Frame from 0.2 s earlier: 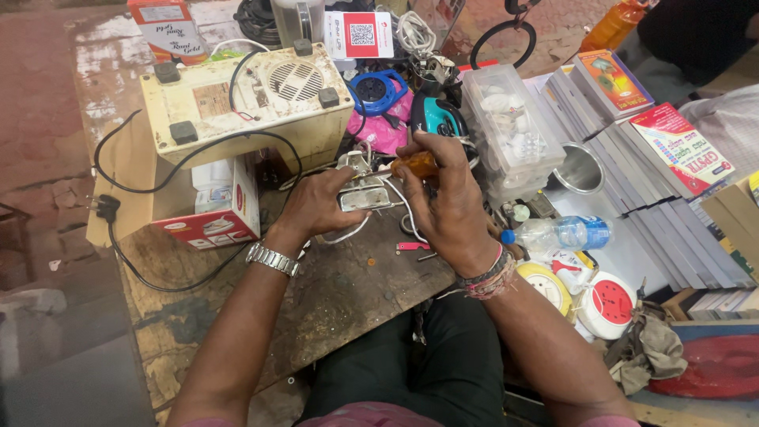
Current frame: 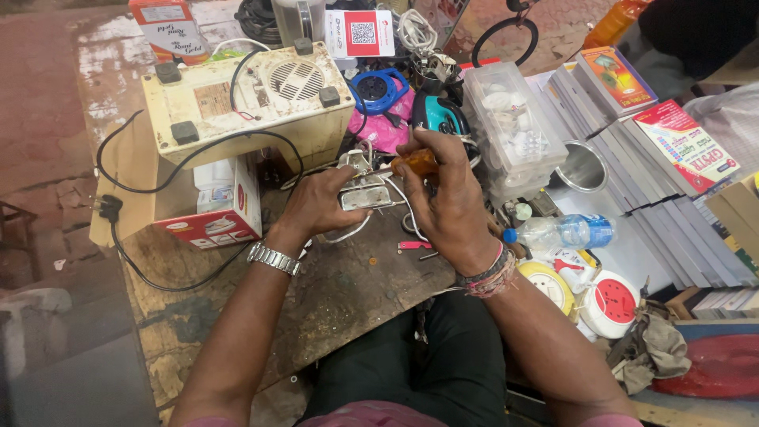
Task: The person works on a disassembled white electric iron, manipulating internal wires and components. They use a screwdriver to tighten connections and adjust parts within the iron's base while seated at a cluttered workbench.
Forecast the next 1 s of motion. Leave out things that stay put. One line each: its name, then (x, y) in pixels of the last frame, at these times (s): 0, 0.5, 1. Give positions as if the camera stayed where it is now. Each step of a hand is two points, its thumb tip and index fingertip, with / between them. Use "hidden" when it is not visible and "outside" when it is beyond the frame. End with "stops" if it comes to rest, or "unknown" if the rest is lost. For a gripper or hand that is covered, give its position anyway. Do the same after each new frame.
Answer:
right hand: (401, 170)/(419, 131) (403, 166)/(422, 124) (382, 171)/(395, 135)

